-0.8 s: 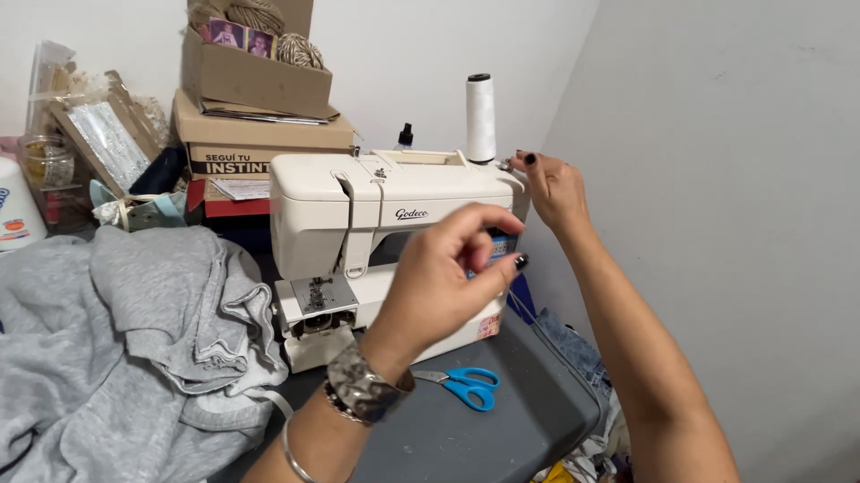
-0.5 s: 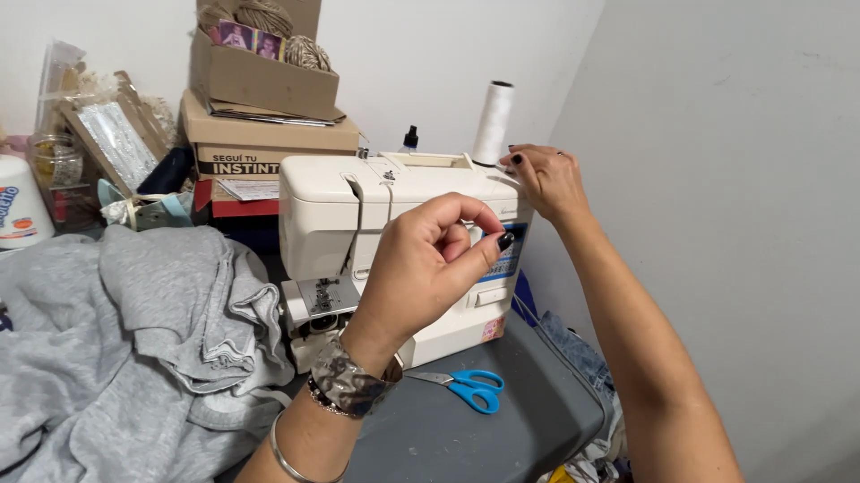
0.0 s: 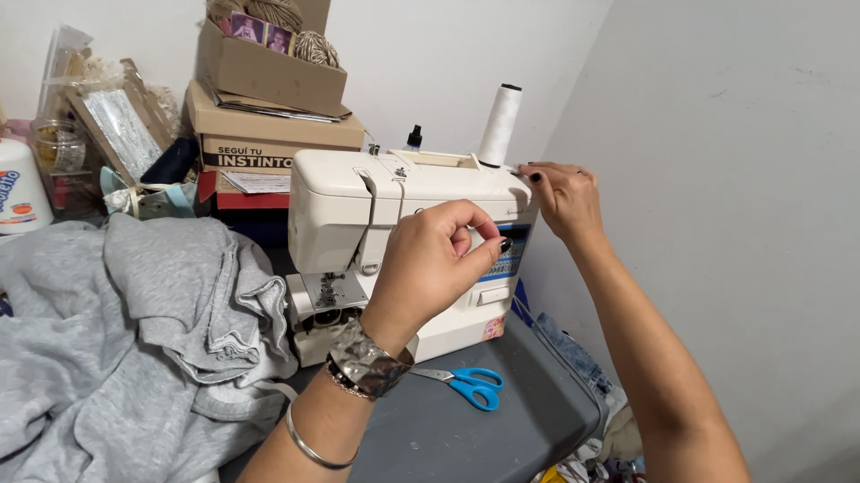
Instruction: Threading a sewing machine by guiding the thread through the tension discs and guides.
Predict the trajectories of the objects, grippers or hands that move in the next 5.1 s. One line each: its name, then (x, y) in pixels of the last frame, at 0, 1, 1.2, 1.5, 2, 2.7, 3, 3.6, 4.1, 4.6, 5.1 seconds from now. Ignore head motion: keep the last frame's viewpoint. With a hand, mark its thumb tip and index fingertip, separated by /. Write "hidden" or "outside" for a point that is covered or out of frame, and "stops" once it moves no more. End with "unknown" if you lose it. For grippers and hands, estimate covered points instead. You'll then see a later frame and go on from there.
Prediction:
white sewing thread: (512, 207) hidden hidden hidden (538, 223) hidden hidden hidden hidden hidden hidden
left hand: (496, 246)/(491, 240) (472, 258)/(469, 245) (468, 258)/(468, 228) (492, 273)/(492, 216) (535, 328)/(554, 269) (499, 278)/(495, 233) (491, 273)/(487, 232) (485, 270)/(489, 212) (528, 298)/(520, 233) (531, 356)/(551, 298) (521, 290)/(525, 218)
right hand: (533, 167)/(518, 173) (514, 162)/(507, 171) (526, 146)/(507, 164) (534, 161)/(519, 174) (537, 172)/(521, 170) (528, 145)/(508, 165) (543, 162)/(518, 173) (542, 158)/(519, 169) (526, 155)/(511, 165) (523, 158)/(511, 165) (527, 173)/(519, 174)

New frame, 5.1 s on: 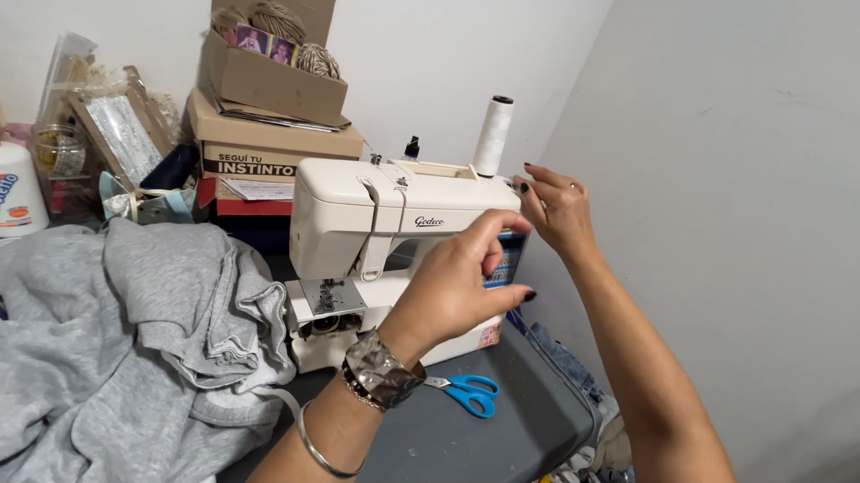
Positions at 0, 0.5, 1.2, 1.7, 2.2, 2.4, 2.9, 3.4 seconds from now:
white sewing thread: hidden hidden hidden (531, 224) (537, 233) (540, 237) (546, 246) (522, 204)
left hand: (521, 296)/(525, 227) (495, 289)/(491, 254) (480, 286)/(482, 251) (539, 330)/(542, 262) (504, 295)/(512, 259) (500, 294)/(514, 250) (546, 345)/(566, 279) (503, 282)/(521, 224)

